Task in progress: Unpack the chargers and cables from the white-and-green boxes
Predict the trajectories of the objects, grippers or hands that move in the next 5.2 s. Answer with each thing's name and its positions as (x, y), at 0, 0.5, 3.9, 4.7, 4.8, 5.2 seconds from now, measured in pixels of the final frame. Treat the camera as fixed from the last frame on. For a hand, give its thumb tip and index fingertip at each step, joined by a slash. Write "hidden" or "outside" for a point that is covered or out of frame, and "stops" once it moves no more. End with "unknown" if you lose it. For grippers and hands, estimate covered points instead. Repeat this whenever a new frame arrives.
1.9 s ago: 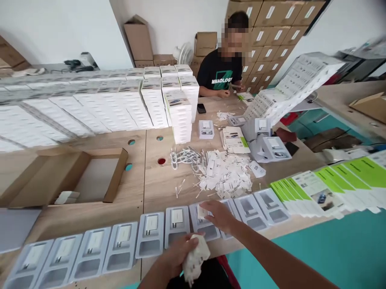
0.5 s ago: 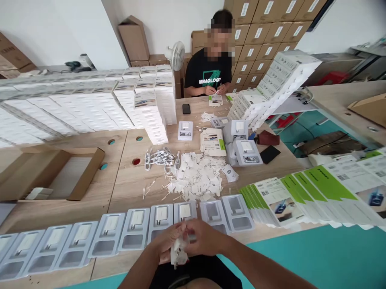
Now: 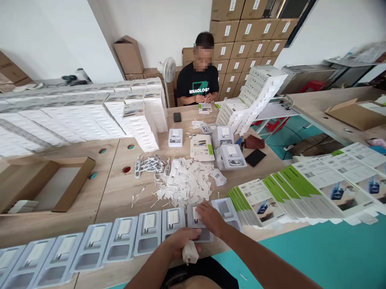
white charger: (190, 252) (200, 243) hidden (143, 235) stops
coiled white cable: hidden hidden (93, 196) (10, 268) outside (4, 262)
left hand: (200, 230)/(198, 234) (199, 209)/(208, 218) (22, 244)/(56, 237) (1, 262)/(9, 279) outside/(8, 275) (1, 251)/(25, 264)
right hand: (202, 220)/(194, 214) (202, 253)/(202, 239) (91, 196)/(98, 201) (25, 252)/(29, 258) (0, 262)/(6, 268) outside/(4, 265)

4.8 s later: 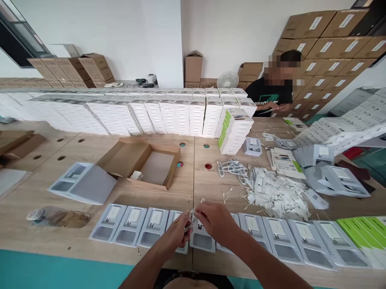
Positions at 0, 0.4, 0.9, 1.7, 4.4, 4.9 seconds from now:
coiled white cable: (191, 220) (189, 215) (189, 205) (188, 205) hidden hidden
left hand: (190, 210)/(190, 225) (188, 203)/(196, 220) (186, 206)/(185, 212) (185, 207)/(189, 211) unknown
right hand: (198, 212)/(199, 219) (198, 206)/(197, 216) (198, 204)/(193, 195) (200, 211)/(200, 215) (212, 212)/(210, 206) (228, 165)/(227, 168)

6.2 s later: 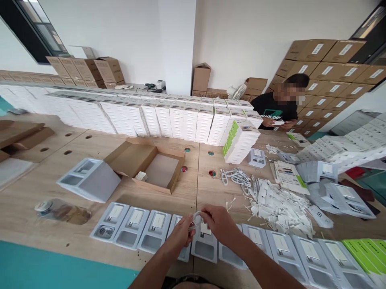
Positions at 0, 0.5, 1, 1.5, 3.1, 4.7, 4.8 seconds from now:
coiled white cable: (197, 221) (197, 224) (196, 212) (196, 221) (156, 241) (127, 238) (127, 238)
coiled white cable: hidden hidden hidden hidden hidden (211, 183) (202, 192)
left hand: (193, 213)/(195, 224) (195, 214)/(198, 227) (197, 214)/(196, 209) (198, 219)/(200, 225) (153, 242)/(159, 232) unknown
right hand: (202, 213)/(203, 221) (200, 215)/(199, 226) (207, 215)/(202, 210) (203, 217)/(200, 219) (193, 242)/(191, 235) (211, 184)/(212, 188) (203, 192)/(205, 197)

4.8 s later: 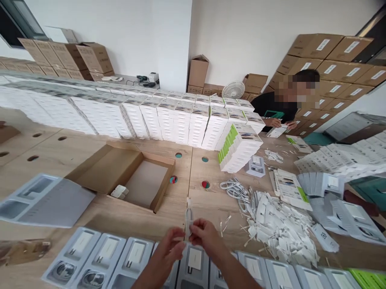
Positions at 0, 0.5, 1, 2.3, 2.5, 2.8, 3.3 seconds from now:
coiled white cable: (189, 219) (175, 275) outside outside outside (172, 282) (170, 284)
left hand: (180, 242)/(183, 238) (176, 264)/(176, 270) (174, 267)/(168, 288) (169, 277)/(174, 260) (171, 272)/(175, 281) (169, 272)/(175, 272) (170, 269)/(177, 273)
right hand: (189, 221)/(192, 225) (193, 252)/(190, 245) (193, 269)/(190, 272) (187, 273)/(179, 263) (186, 270)/(181, 270) (184, 266)/(183, 272) (177, 270)/(178, 268)

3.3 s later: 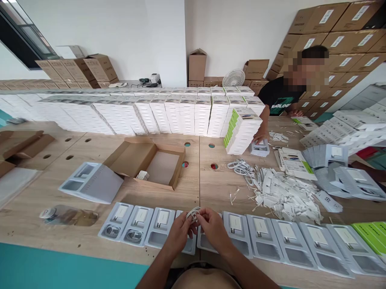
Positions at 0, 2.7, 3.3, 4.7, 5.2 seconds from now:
coiled white cable: (194, 214) hidden (157, 240) stops
coiled white cable: hidden (227, 177) (201, 218) (196, 214) (195, 217)
left hand: (192, 213)/(197, 219) (198, 192)/(197, 191) (200, 211)/(199, 224) (193, 218)/(196, 225) (195, 218)/(196, 226)
right hand: (197, 215)/(197, 215) (235, 169)/(232, 170) (207, 209)/(207, 213) (201, 209)/(200, 215) (201, 215)/(200, 220)

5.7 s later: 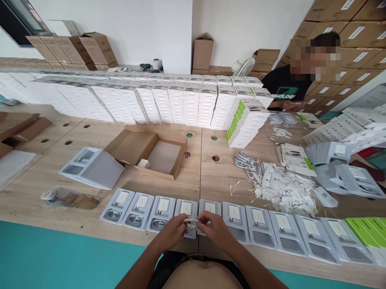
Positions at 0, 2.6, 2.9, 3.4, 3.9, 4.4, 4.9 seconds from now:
coiled white cable: (191, 223) hidden (181, 228) (181, 228) (181, 228) hidden hidden
coiled white cable: hidden (207, 197) (215, 198) (221, 200) (233, 192) (218, 202) (208, 201)
coiled white cable: hidden (202, 193) (208, 193) (215, 182) stops
left hand: (185, 224)/(189, 225) (210, 187)/(209, 184) (220, 188)/(219, 182) (229, 172)/(228, 167) (228, 182)/(229, 194) (216, 195)/(216, 206) (207, 196)/(205, 204)
right hand: (199, 223)/(196, 222) (230, 208)/(229, 207) (239, 203)/(239, 207) (238, 196)/(236, 198) (254, 188)/(251, 190) (232, 194)/(226, 184) (216, 194)/(218, 200)

